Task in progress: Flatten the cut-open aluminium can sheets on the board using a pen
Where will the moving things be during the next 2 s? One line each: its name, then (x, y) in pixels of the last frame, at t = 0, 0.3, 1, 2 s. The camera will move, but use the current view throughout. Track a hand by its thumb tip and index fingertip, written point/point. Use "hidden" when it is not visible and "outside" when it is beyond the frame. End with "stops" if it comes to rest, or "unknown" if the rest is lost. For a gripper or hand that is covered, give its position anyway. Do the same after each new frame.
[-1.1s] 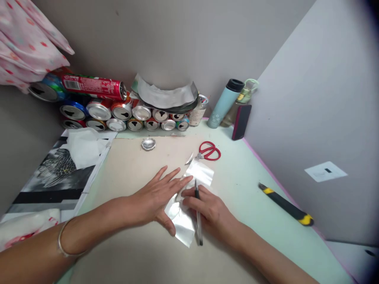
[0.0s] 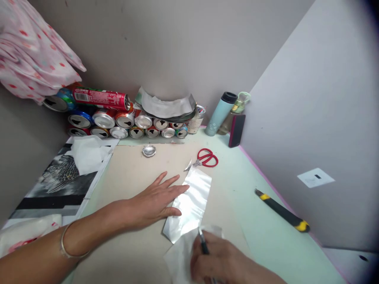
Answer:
flat aluminium can sheet: (189, 205) (185, 214) (182, 218) (182, 214)
pen with black grip: (206, 254) (247, 203) (246, 136) (243, 136)
crumpled white wiping tissue: (187, 252) (237, 192) (238, 185) (238, 185)
left hand: (182, 214)/(190, 189) (177, 221)/(191, 193) (171, 212)/(192, 204) (169, 215)/(190, 203)
right hand: (194, 279)/outside (244, 197)/(234, 196) (229, 137)/(241, 132) (235, 133)/(240, 133)

